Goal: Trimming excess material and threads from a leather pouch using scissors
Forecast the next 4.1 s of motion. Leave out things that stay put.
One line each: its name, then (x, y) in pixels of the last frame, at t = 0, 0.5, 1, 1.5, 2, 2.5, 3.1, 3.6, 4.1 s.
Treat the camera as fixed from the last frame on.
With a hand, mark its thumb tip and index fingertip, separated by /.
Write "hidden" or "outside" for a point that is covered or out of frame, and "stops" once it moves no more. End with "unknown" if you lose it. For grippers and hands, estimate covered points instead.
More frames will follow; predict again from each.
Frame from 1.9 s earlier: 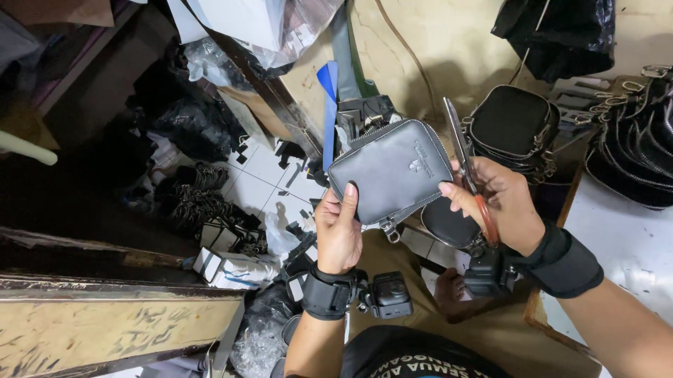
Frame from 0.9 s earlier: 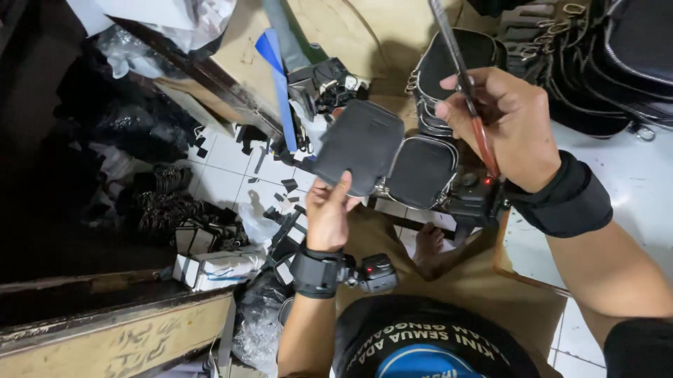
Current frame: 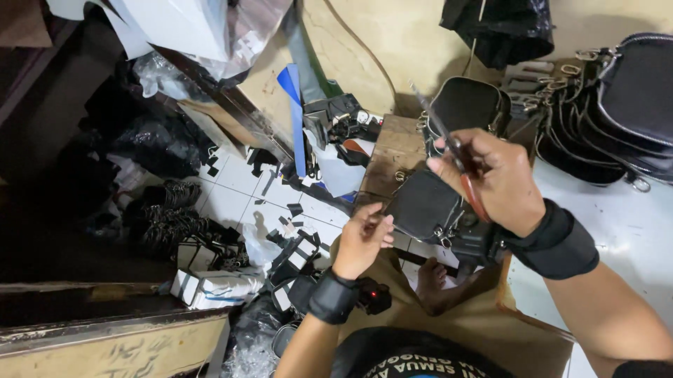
red-handled metal scissors: (454, 153) (406, 193) (444, 152) (536, 101) (530, 100) (481, 130) (445, 155) (421, 181) (415, 185)
black leather zip pouch: (465, 106) (465, 106) (465, 106) (458, 113) (443, 101) (395, 168) (384, 210) (351, 209) (356, 211)
left hand: (390, 223)/(381, 205) (385, 208)/(396, 210) (392, 163)/(400, 158) (434, 146)/(438, 138) (421, 96)/(417, 95) (337, 178)/(337, 182) (341, 194)/(349, 193) (316, 210)/(321, 205) (324, 214)/(324, 206)
right hand: (434, 167)/(441, 150) (398, 207)/(402, 185) (434, 164)/(435, 147) (509, 123)/(519, 102) (500, 119)/(511, 97) (464, 143)/(473, 126) (429, 177)/(434, 156) (441, 188)/(429, 165) (433, 194)/(420, 168)

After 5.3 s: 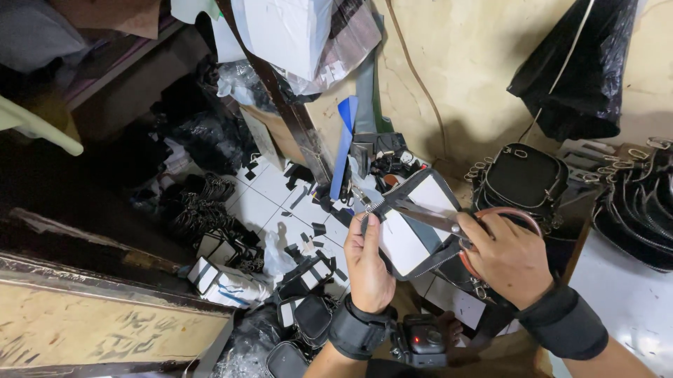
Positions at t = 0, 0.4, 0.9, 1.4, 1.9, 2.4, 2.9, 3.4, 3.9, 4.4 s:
red-handled metal scissors: (454, 227) (454, 227) (452, 226) (473, 215) (485, 213) (469, 224) (461, 229) (464, 228) (460, 231) (469, 223)
black leather zip pouch: (415, 225) (417, 226) (416, 224) (404, 204) (416, 199) (359, 191) (363, 191) stops
left hand: (371, 220)/(380, 214) (382, 221)/(386, 216) (384, 220)/(384, 212) (359, 209)/(361, 202) (403, 221)/(400, 201) (355, 215)/(348, 195) (359, 217)/(352, 197) (360, 218)/(356, 200) (359, 217)/(357, 197) (360, 222)/(350, 201)
right hand: (471, 242)/(464, 212) (474, 240)/(463, 211) (476, 236)/(463, 211) (456, 230)/(460, 210) (462, 225)/(467, 199) (463, 231)/(491, 238) (463, 235)/(470, 215) (463, 236)/(470, 213) (459, 244)/(471, 228) (464, 234)/(476, 211)

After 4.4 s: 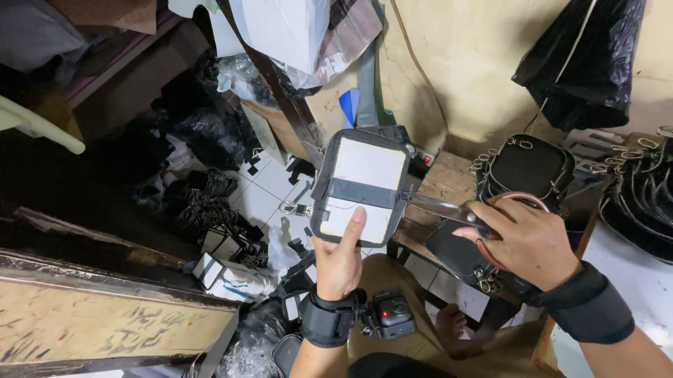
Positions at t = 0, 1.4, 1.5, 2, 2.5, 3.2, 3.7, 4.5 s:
red-handled metal scissors: (469, 216) (469, 217) (469, 217) (478, 214) (477, 212) (496, 208) (494, 199) (496, 214)
black leather zip pouch: (362, 189) (367, 197) (367, 197) (364, 197) (361, 199) (374, 196) (439, 230) (372, 187)
left hand: (358, 216)/(348, 195) (366, 225)/(353, 200) (367, 225)/(353, 201) (359, 223)/(350, 202) (357, 228)/(348, 204) (373, 224)/(367, 205) (418, 240)/(435, 227) (373, 215)/(375, 195)
right hand: (464, 228)/(477, 205) (466, 225)/(482, 208) (467, 224)/(480, 208) (468, 224)/(487, 208) (490, 220)/(494, 214) (472, 222)/(491, 197) (469, 219)/(465, 207) (474, 231)/(479, 203)

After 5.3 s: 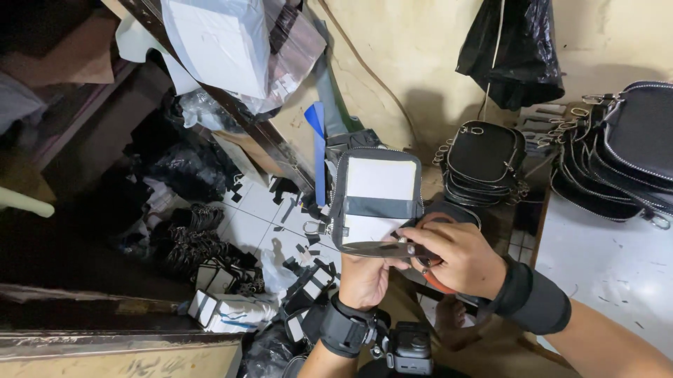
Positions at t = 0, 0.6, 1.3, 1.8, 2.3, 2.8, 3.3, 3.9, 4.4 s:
red-handled metal scissors: (408, 251) (441, 204) (436, 207) (435, 207) (435, 209) (452, 191) (470, 180) (483, 164) (448, 177)
black leather zip pouch: (379, 202) (331, 208) (324, 209) (327, 210) (328, 210) (361, 202) (426, 223) (431, 229) (435, 238)
left hand: (391, 247)/(390, 235) (350, 239)/(344, 221) (345, 238)/(333, 216) (344, 240)/(339, 220) (344, 239)/(339, 219) (363, 229)/(368, 225) (404, 245)/(413, 217) (423, 254)/(409, 224) (442, 202)/(442, 195)
right hand: (415, 257)/(404, 230) (452, 204)/(446, 188) (451, 208)/(439, 186) (451, 209)/(437, 185) (453, 210)/(438, 190) (445, 196)/(451, 177) (457, 181)/(470, 160) (466, 171)/(487, 150) (450, 188)/(448, 164)

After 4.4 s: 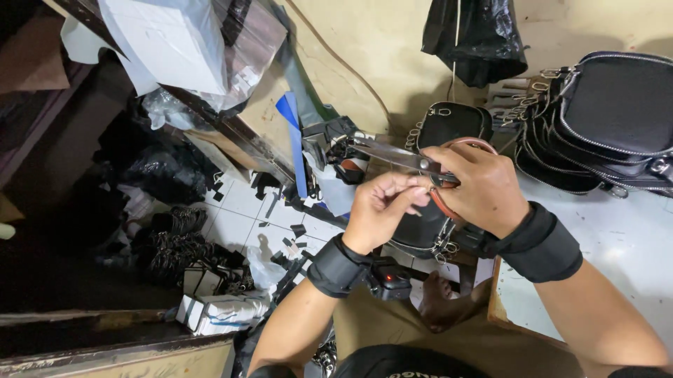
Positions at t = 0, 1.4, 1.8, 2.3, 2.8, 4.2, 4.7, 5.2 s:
red-handled metal scissors: (424, 165) (500, 111) (498, 112) (446, 162) (419, 187) (405, 205) stops
black leather zip pouch: (452, 125) (436, 136) (437, 133) (383, 183) (348, 226) (343, 235) stops
left hand: (421, 190)/(421, 183) (425, 176)/(430, 163) (409, 148)/(418, 152) (330, 204)/(328, 196) (314, 233)/(322, 220) (313, 240)/(320, 230) stops
right hand: (428, 176)/(422, 152) (469, 136)/(503, 102) (472, 137)/(503, 103) (432, 179)/(435, 156) (410, 216)/(415, 178) (423, 210)/(408, 188) stops

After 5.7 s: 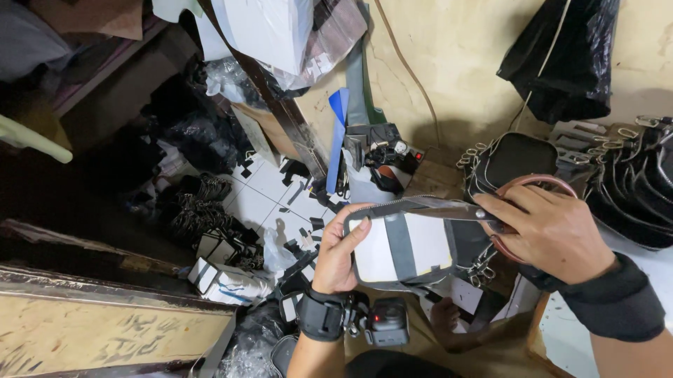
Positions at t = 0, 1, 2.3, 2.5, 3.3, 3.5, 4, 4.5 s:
red-handled metal scissors: (478, 213) (474, 217) (457, 221) (455, 218) (454, 218) (457, 214) (450, 219) (443, 222)
black leather zip pouch: (401, 247) (395, 249) (396, 224) (396, 225) (393, 224) (395, 225) stops
right hand: (490, 218)/(481, 194) (485, 221)/(476, 205) (463, 223)/(463, 209) (461, 227)/(459, 206) (460, 226)/(459, 205) (461, 225)/(462, 202) (453, 228)/(456, 206) (451, 227)/(451, 205)

